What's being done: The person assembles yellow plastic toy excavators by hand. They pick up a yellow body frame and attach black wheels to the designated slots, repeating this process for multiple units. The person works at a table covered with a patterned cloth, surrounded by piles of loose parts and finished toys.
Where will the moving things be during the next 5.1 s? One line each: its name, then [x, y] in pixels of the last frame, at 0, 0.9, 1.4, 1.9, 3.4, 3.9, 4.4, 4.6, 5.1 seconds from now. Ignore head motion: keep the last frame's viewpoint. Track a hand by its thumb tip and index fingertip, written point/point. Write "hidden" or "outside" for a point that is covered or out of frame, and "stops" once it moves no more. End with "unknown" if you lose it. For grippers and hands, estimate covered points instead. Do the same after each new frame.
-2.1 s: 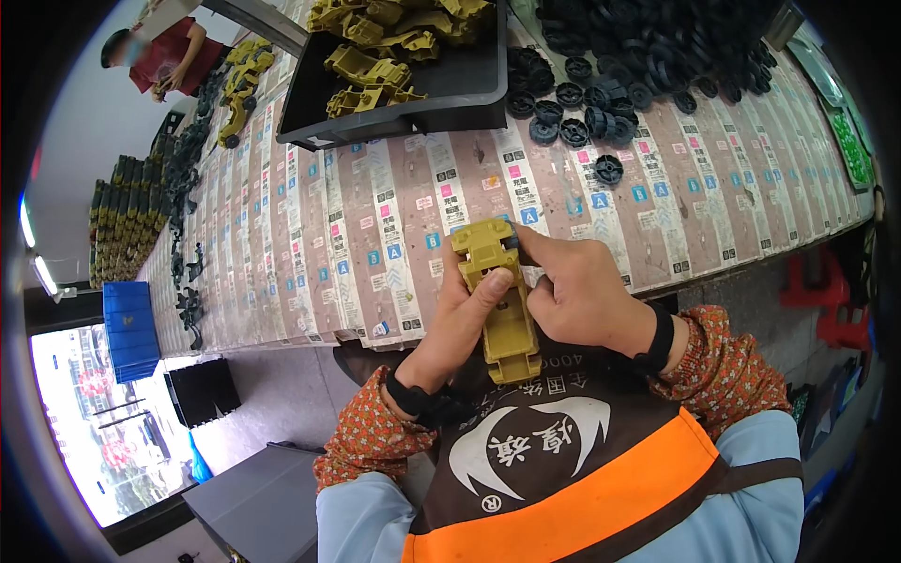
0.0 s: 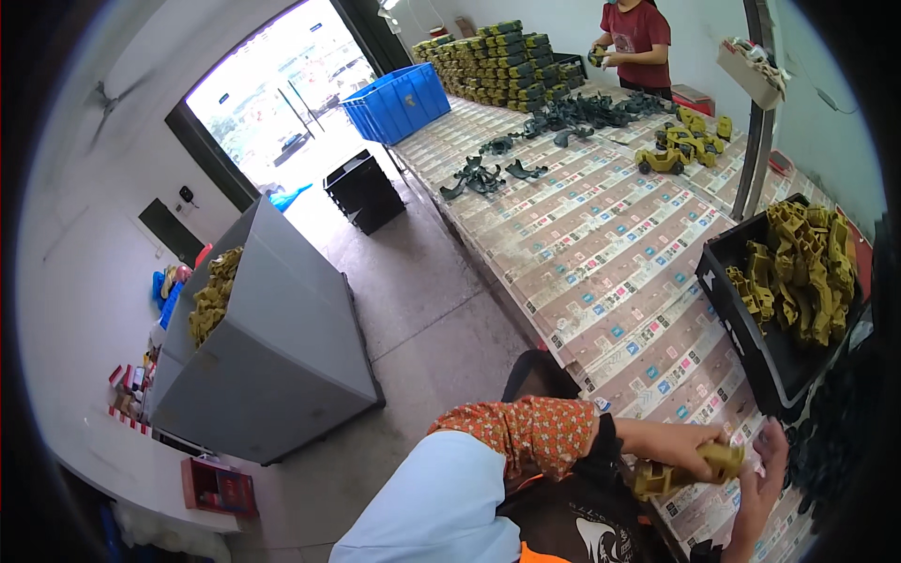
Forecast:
yellow toy body frame: [687, 470] [687, 425] [677, 450] [671, 465] [677, 422] [677, 405] [675, 408] [659, 400] [632, 170]
black toy wheel: hidden [782, 468] [734, 461] [729, 462] [734, 408] [731, 380] [726, 387] [709, 373] hidden
black toy wheel: [776, 455] [776, 455] [776, 455] [776, 455] [770, 451] [711, 464] [689, 470] [685, 457] hidden
left hand: [707, 480]/[725, 451] [716, 413]/[722, 409] [715, 435]/[715, 430] [707, 460]/[717, 423] [708, 411]/[711, 417] [703, 401]/[712, 404] [698, 407]/[706, 401] [685, 394]/[686, 375] [637, 170]/[632, 165]
right hand: [755, 459]/[770, 427] [777, 477]/[793, 463] [722, 479]/[746, 455] [713, 475]/[737, 453] [764, 454]/[777, 446] [697, 472]/[711, 454] [664, 493]/[691, 459] [671, 479]/[682, 450] [724, 499]/[727, 482]

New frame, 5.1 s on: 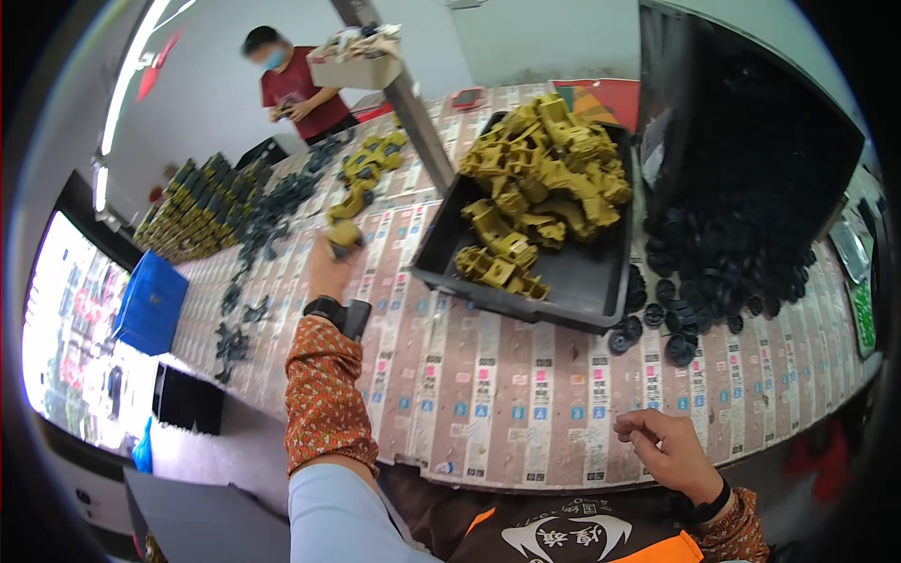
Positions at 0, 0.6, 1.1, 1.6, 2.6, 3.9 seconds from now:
yellow toy body frame: [343, 236] [371, 202] stops
bunch of yellow toy body frames: [542, 162] [576, 175] [575, 180] [549, 230] [556, 388] [577, 405]
black toy wheel: hidden hidden hidden hidden [633, 333] [637, 404]
left hand: [342, 238]/[340, 234] [576, 182]/[625, 166] [563, 183]/[606, 167] [539, 227]/[548, 176] [529, 428]/[569, 454] [519, 436]/[551, 423]
right hand: [637, 434]/[626, 421] [675, 419]/[667, 406] [699, 420]/[692, 410] [695, 397]/[689, 384] [642, 338]/[642, 319] [632, 414]/[632, 388]

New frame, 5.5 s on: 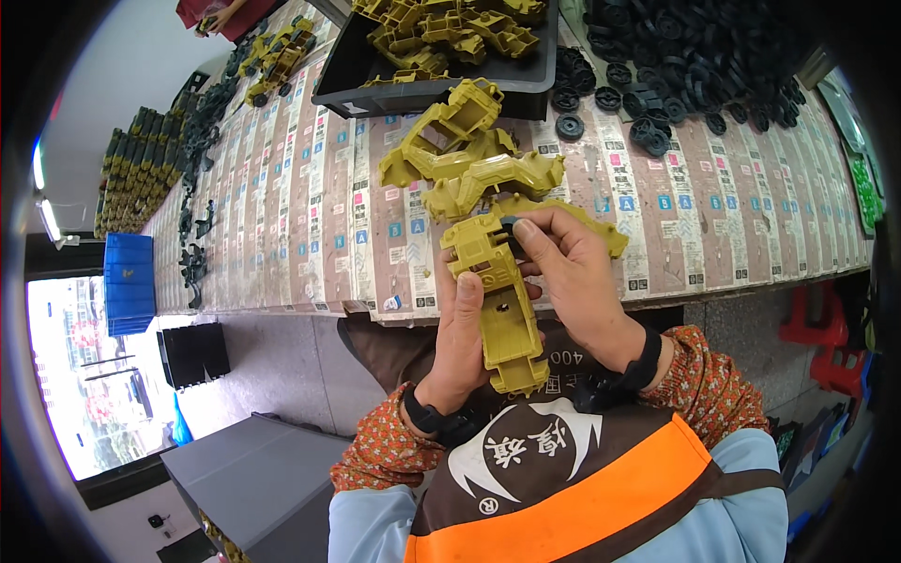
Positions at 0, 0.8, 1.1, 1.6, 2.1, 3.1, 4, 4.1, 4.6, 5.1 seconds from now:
yellow toy body frame: [497, 303] [501, 301] [509, 305] [441, 250] [436, 230] [455, 228] [475, 274] [483, 251] [499, 274] [494, 267]
black toy wheel: [512, 232] [509, 235] [524, 244] [445, 174] [424, 148] [440, 139] hidden hidden hidden hidden
black toy wheel: [569, 127] [569, 127] [569, 127] [566, 121] [514, 252] [521, 276] hidden hidden hidden hidden
black toy wheel: hidden hidden hidden hidden hidden hidden [525, 220] [538, 220] [659, 220] [630, 212]
left hand: [466, 272]/[482, 245] [486, 278]/[470, 236] [497, 283]/[477, 234] [414, 221]/[445, 191] [389, 203]/[436, 168] [432, 212]/[430, 166] [373, 240]/[480, 222] [368, 256]/[472, 218] [450, 235]/[501, 226] [484, 243]/[522, 243]
right hand: [520, 225]/[511, 228] [523, 257]/[513, 234] [523, 283]/[520, 237] [579, 134]/[570, 111] [530, 261]/[504, 219] [610, 175]/[592, 144] [542, 222]/[536, 208] [551, 219]/[547, 207] [668, 217]/[659, 191] [636, 237]/[624, 191]

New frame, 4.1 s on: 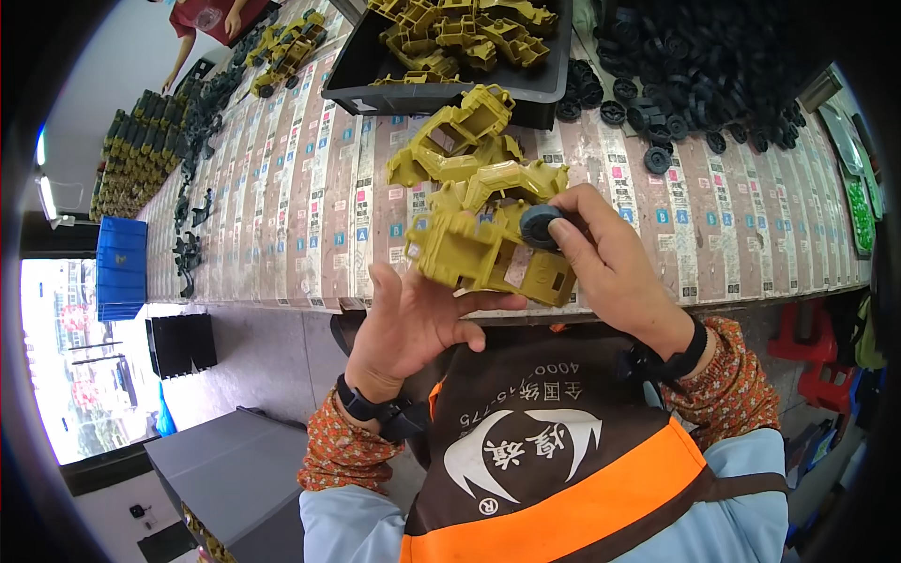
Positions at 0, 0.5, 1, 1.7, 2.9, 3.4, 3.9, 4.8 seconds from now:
yellow toy body frame: [489, 253] [504, 277] [501, 270] [523, 281] [499, 254] [477, 238] [472, 248] [321, 278]
black toy wheel: [542, 227] [655, 233] [629, 223] [565, 238] [521, 200] [471, 173] [472, 184] [311, 220]
black toy wheel: [657, 160] [657, 160] [657, 160] [657, 160] [658, 164] [554, 287] [548, 284] [396, 296]
left hand: [377, 252]/[477, 222] [456, 237]/[505, 231] [489, 246]/[524, 249] [540, 279]/[515, 227] [504, 237]/[506, 225] [459, 217]/[477, 197] [468, 235]/[471, 212] [339, 283]/[333, 246]
right hand: [555, 226]/[552, 215] [664, 230]/[657, 205] [634, 248]/[624, 203] [575, 260]/[562, 209] [656, 180]/[647, 146] [562, 319]/[544, 262] [559, 303]/[554, 278] [469, 332]/[419, 270]

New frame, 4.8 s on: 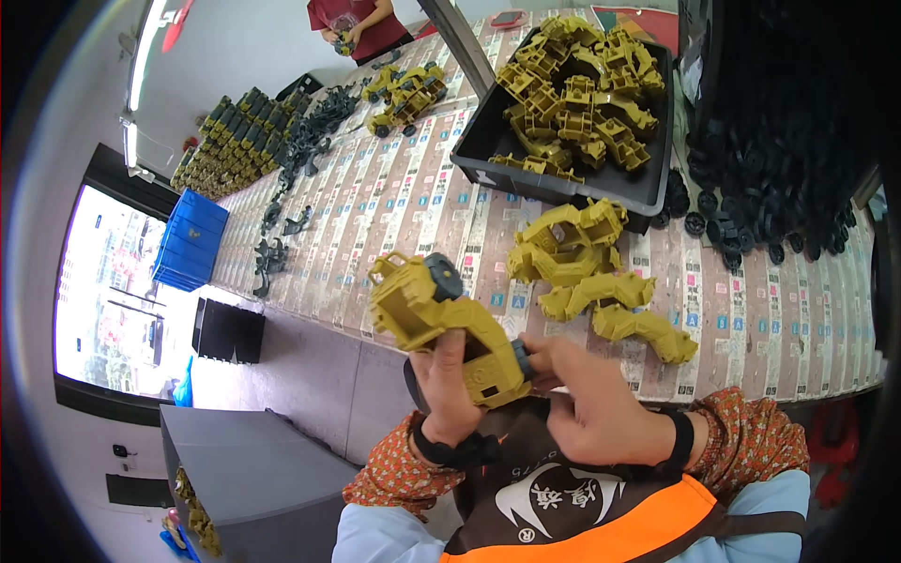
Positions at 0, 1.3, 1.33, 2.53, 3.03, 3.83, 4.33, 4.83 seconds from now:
yellow toy body frame: [401, 113] [405, 103] [405, 105] [327, 177] [334, 221] [348, 245] stops
yellow toy body frame: [453, 331] [451, 120] stops
black toy wheel: hidden hidden hidden [383, 217] [380, 206] [380, 229] [388, 240] [388, 248]
left hand: [459, 336]/[456, 302] [429, 111]/[423, 94] [421, 112]/[416, 87] [330, 199]/[337, 183] [345, 235]/[333, 223] [351, 240]/[348, 229] stops
right hand: [555, 399]/[529, 341] [667, 266]/[645, 244] [671, 259]/[651, 238] [393, 212]/[390, 206] [376, 212]/[376, 199] [382, 233]/[374, 224] [394, 249]/[382, 234] [418, 275]/[384, 233]

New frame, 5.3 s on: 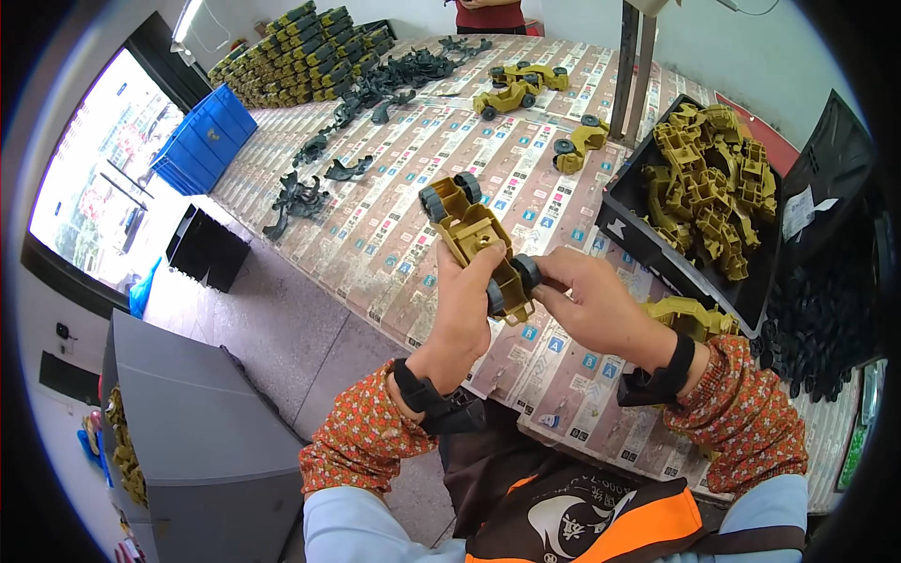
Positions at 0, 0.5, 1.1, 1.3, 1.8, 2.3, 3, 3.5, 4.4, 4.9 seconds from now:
yellow toy body frame: [479, 249] [498, 266] [502, 122] [509, 116] stops
black toy wheel: [527, 273] [536, 296] hidden hidden hidden hidden hidden hidden hidden hidden
yellow toy body frame: hidden hidden [684, 317] [684, 317] [686, 316] [666, 265] [651, 422] [656, 412] [648, 433] [646, 445]
black toy wheel: hidden hidden hidden hidden hidden hidden [747, 405] [747, 414] [698, 437] [694, 424]
left hand: [498, 246]/[483, 224] [513, 266]/[502, 246] [481, 109]/[498, 107] [525, 120]/[517, 116] [665, 319]/[667, 280] [644, 269]/[645, 244] [652, 406]/[662, 386] [651, 393]/[673, 385] [667, 414]/[665, 389] [676, 437]/[664, 399]
right hand: [540, 293]/[535, 283] [561, 316]/[556, 306] [756, 386]/[751, 359] [778, 400]/[773, 380] [768, 429]/[767, 414] [776, 407]/[780, 395] [750, 413]/[753, 403] [744, 425]/[754, 400] [687, 455]/[712, 417] [688, 443]/[704, 405]

